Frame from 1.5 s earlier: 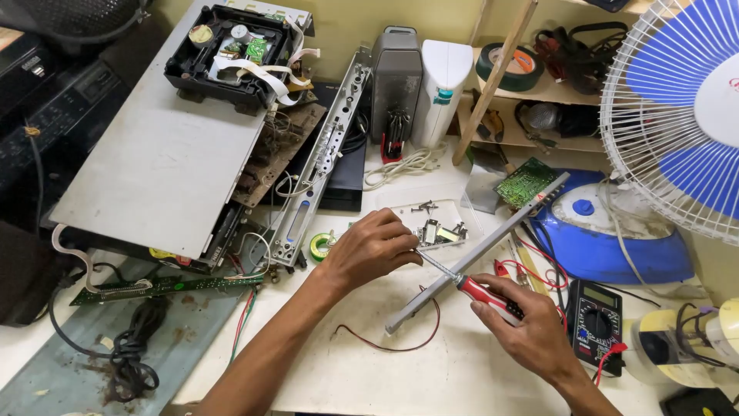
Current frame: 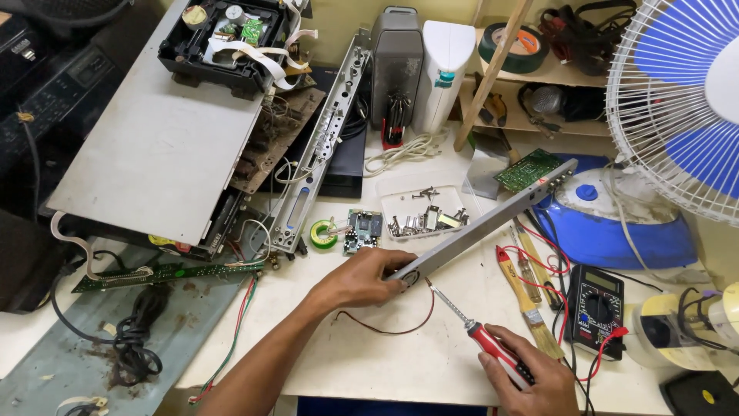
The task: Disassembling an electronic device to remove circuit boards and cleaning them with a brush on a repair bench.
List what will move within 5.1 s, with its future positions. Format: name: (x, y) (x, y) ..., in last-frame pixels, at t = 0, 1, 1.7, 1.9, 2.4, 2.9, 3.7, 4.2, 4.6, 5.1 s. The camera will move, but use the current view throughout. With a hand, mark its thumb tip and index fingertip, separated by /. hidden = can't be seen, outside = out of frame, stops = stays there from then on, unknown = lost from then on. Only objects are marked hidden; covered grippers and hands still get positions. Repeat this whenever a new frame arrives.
red and white handled screwdriver: (479, 334) (459, 320) (459, 318) (460, 318) (462, 324) (463, 325) stops
left hand: (405, 286)/(415, 253) (397, 280)/(411, 250) (397, 284)/(413, 253) (391, 285)/(414, 254) (394, 285)/(416, 277) (398, 288)/(416, 283) stops
right hand: (482, 358)/(489, 325) (461, 339)/(469, 310) (461, 334)/(467, 312) (463, 332)/(467, 313) (465, 339)/(469, 320) (459, 345)/(481, 338) (455, 343)/(480, 337) (464, 348)/(477, 334) (467, 349)/(481, 336) (469, 346)/(483, 335)

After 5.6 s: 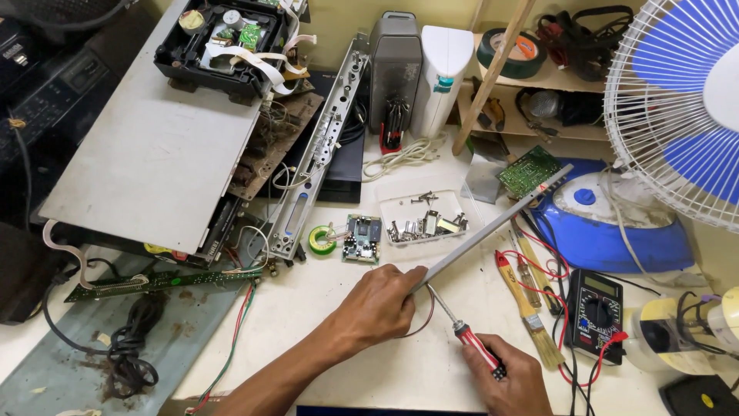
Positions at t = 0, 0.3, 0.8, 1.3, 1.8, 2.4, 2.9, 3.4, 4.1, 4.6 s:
red and white handled screwdriver: (465, 334) (466, 334) (468, 333) (470, 332) (469, 332) (471, 333) (471, 333) (477, 331) (473, 342) (498, 327)
left hand: (403, 298)/(419, 283) (404, 299)/(419, 289) (404, 299)/(417, 288) (407, 299)/(422, 281) (405, 298)/(423, 272) (405, 300)/(421, 278) (406, 301)/(418, 287) (409, 300)/(429, 266) (408, 303)/(430, 269) (412, 299)/(431, 258)
right hand: (467, 349)/(463, 342) (464, 357)/(478, 342) (471, 356)/(486, 343) (468, 357)/(487, 342) (467, 354)/(485, 332) (471, 358)/(490, 339) (480, 347)/(477, 337) (484, 349)/(487, 337) (487, 336)/(464, 348) (496, 343)/(497, 320)

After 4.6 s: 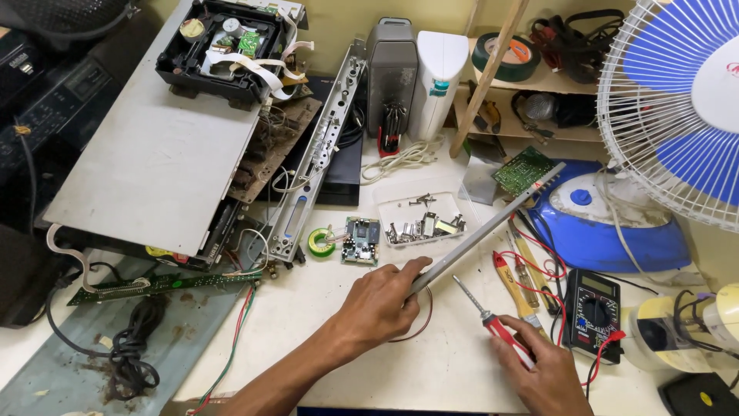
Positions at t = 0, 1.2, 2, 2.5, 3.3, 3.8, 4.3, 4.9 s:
red and white handled screwdriver: (495, 326) (503, 287) (504, 290) (502, 289) (501, 290) (500, 308) stops
long gray metal panel with green circuit board: (479, 235) (476, 229) (470, 232) (470, 231) (470, 229) (470, 229) (475, 233) (496, 229)
left hand: (409, 299)/(428, 259) (398, 282)/(406, 251) (351, 330)/(348, 294) (371, 300)/(365, 275) (426, 263)/(429, 235) (429, 260)/(433, 248) (427, 270)/(440, 256) (442, 278)/(449, 264)
right hand: (494, 341)/(494, 320) (491, 289)/(505, 263) (489, 281)/(501, 260) (488, 281)/(498, 261) (485, 282)/(495, 262) (496, 273)/(503, 253) (512, 222)/(528, 213) (514, 216)/(532, 209)

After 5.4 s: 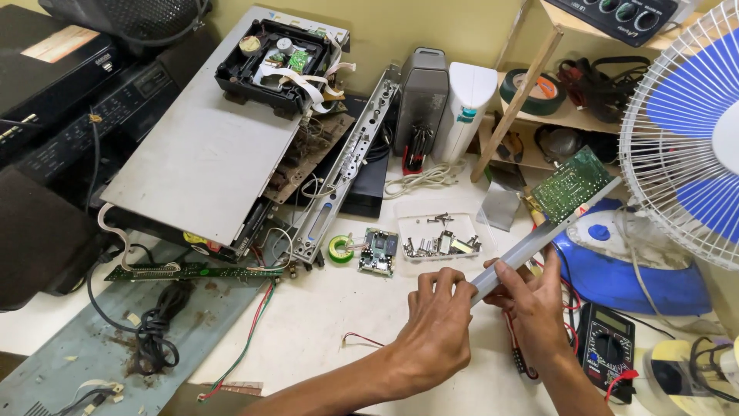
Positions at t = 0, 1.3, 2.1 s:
long gray metal panel with green circuit board: (525, 248) (415, 219) (351, 159)
left hand: (453, 321)/(473, 302) (338, 321)/(358, 281) (306, 294)/(302, 263)
right hand: (502, 264)/(533, 236) (418, 194)/(429, 153) (348, 141)/(379, 114)

